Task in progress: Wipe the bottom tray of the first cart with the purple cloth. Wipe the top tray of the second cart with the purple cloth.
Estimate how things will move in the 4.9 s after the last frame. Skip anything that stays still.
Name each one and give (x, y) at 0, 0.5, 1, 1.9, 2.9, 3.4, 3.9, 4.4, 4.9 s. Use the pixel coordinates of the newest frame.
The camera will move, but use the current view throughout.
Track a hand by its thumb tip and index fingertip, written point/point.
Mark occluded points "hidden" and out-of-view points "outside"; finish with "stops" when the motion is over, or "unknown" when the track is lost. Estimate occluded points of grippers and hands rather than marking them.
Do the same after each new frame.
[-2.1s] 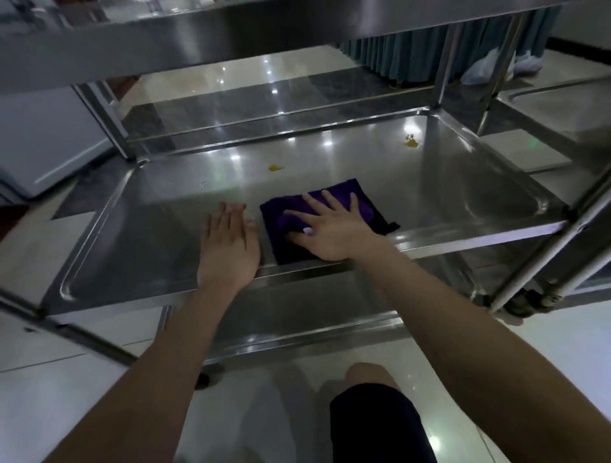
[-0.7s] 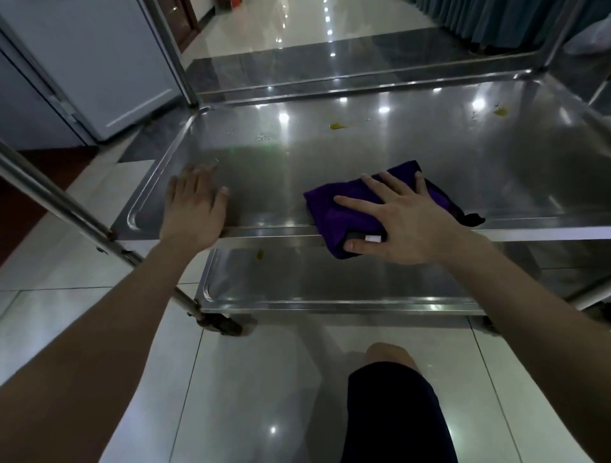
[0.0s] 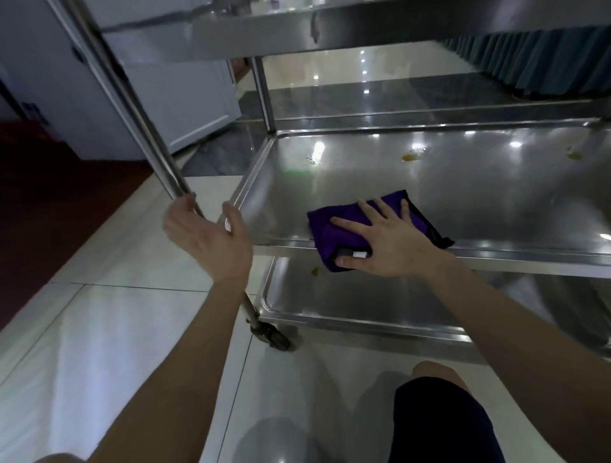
purple cloth: (368, 227) (278, 222) (265, 201) (281, 248) outside outside outside outside outside
left hand: (222, 206)/(193, 198) (185, 189)/(186, 194) (190, 190)/(185, 193) (200, 255)/(192, 250) outside outside outside outside outside
right hand: (338, 260)/(334, 215) (236, 240)/(248, 206) (223, 206)/(237, 181) (307, 272)/(282, 241) outside outside outside outside outside

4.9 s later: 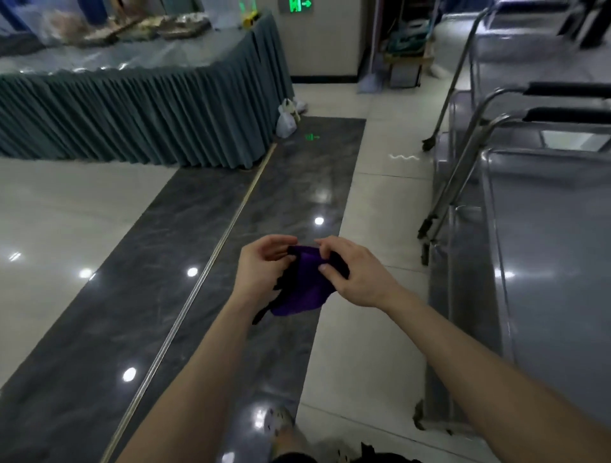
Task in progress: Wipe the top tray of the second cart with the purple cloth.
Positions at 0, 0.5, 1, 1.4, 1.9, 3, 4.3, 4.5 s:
purple cloth: (305, 281) (380, 200) (423, 202) (430, 191) (434, 217) (460, 227) (470, 244) (469, 242)
left hand: (290, 261)/(297, 242) (362, 214)/(364, 207) (411, 187)/(420, 179) (424, 177)/(429, 180) (444, 204)/(442, 207) (474, 194)/(462, 198) (469, 196)/(458, 197) (469, 197)/(458, 197)
right hand: (322, 266)/(326, 261) (396, 191)/(404, 180) (436, 212)/(444, 212) (447, 198)/(456, 198) (436, 227)/(450, 227) (452, 213)/(477, 226) (466, 235)/(483, 239) (460, 224)/(487, 241)

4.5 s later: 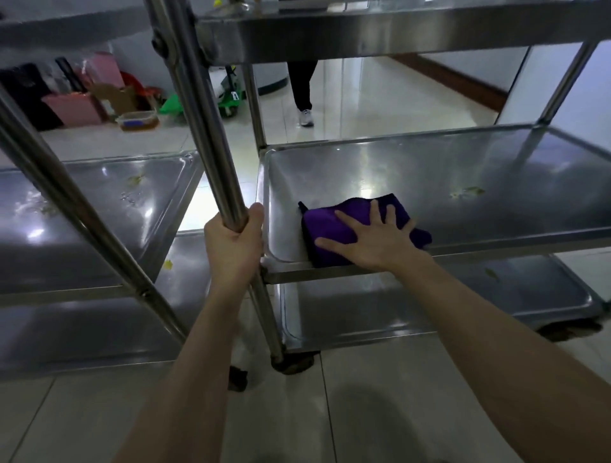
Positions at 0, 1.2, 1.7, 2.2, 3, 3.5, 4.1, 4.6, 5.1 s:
purple cloth: (358, 229) (416, 223) (441, 223) (432, 217) (363, 186) (516, 208) (531, 174) (481, 186) (592, 180)
left hand: (259, 208)/(255, 230) (254, 203)/(249, 230) (380, 224)/(377, 224) (366, 223)/(344, 198) (372, 205)/(339, 186) (370, 208)/(338, 192) (460, 207)/(429, 184) (451, 202)/(419, 179) (520, 190)/(492, 168)
right hand: (321, 239)/(339, 209) (387, 229)/(395, 206) (406, 229)/(425, 204) (407, 225)/(404, 196) (343, 196)/(337, 176) (498, 214)/(488, 192) (500, 174)/(512, 159) (470, 191)/(458, 171) (560, 178)/(568, 162)

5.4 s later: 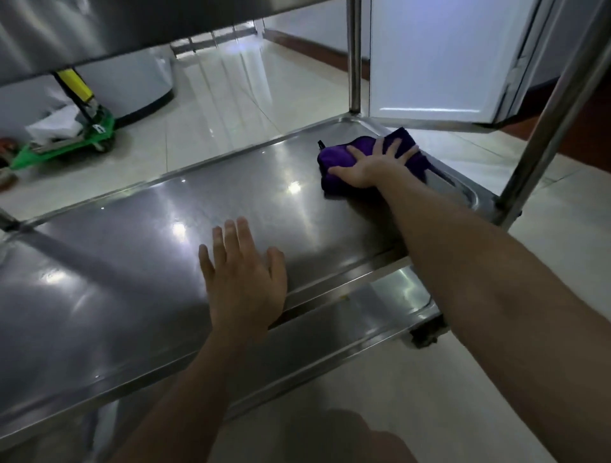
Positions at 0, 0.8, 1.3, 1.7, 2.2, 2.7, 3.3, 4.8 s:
purple cloth: (370, 165) (362, 203) (385, 219) (417, 219) (270, 239) (235, 210) (258, 241) (153, 323)
left hand: (270, 247)/(241, 220) (272, 243)/(242, 216) (267, 241)/(237, 215) (196, 268)/(164, 248) (180, 273)/(149, 249) (185, 259)/(159, 237) (32, 332)/(3, 314) outside
right hand: (329, 172)/(353, 147) (326, 217)/(330, 186) (357, 240)/(357, 209) (385, 236)/(384, 204) (243, 261)/(239, 230) (208, 230)/(205, 207) (227, 262)/(227, 231) (174, 356)/(119, 333)

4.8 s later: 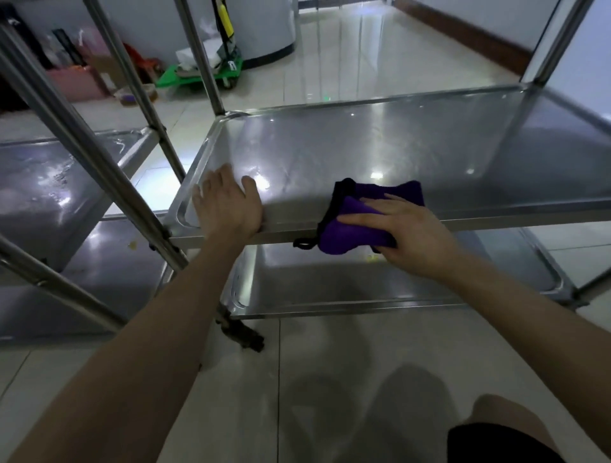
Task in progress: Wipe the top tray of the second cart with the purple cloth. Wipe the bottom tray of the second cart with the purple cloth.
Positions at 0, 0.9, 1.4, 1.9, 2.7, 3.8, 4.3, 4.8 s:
purple cloth: (368, 215) (301, 339) (291, 351) (301, 296) (269, 299) (346, 273) (278, 279) (385, 278)
left hand: (244, 177)/(226, 167) (293, 314)/(295, 302) (281, 351)/(285, 313) (270, 307)/(255, 295) (215, 278)/(214, 294) (217, 283)/(218, 295) (216, 283)/(216, 292) (274, 306)/(251, 314)
right hand: (371, 248)/(343, 213) (300, 357)/(303, 305) (290, 331)/(293, 316) (305, 302)/(330, 274) (238, 302)/(248, 277) (319, 270)/(329, 252) (257, 280)/(258, 261) (357, 276)/(364, 256)

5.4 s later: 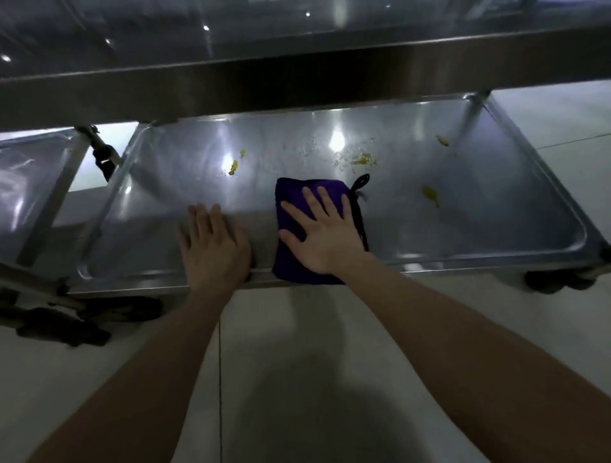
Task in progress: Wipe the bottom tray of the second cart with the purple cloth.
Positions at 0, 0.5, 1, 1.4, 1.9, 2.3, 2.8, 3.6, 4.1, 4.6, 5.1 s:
purple cloth: (318, 229) (443, 193) (357, 202) (456, 192) (431, 195) (532, 181) (548, 183) (493, 180) (423, 189) (305, 195) (289, 197)
left hand: (233, 222)/(210, 207) (307, 204)/(281, 189) (280, 225)/(253, 199) (273, 222)/(246, 197) (372, 208)/(353, 183) (369, 206)/(349, 180) (375, 204)/(350, 178) (377, 199)/(355, 172) (257, 206)/(238, 185) (236, 218)/(213, 192) (152, 220)/(124, 209)
right hand: (283, 229)/(287, 199) (413, 189)/(419, 164) (325, 199)/(328, 171) (432, 186)/(437, 161) (398, 191)/(401, 164) (507, 171)/(510, 151) (525, 174)/(524, 152) (466, 172)/(466, 150) (400, 184)/(396, 159) (280, 195)/(274, 174) (262, 202)/(256, 176)

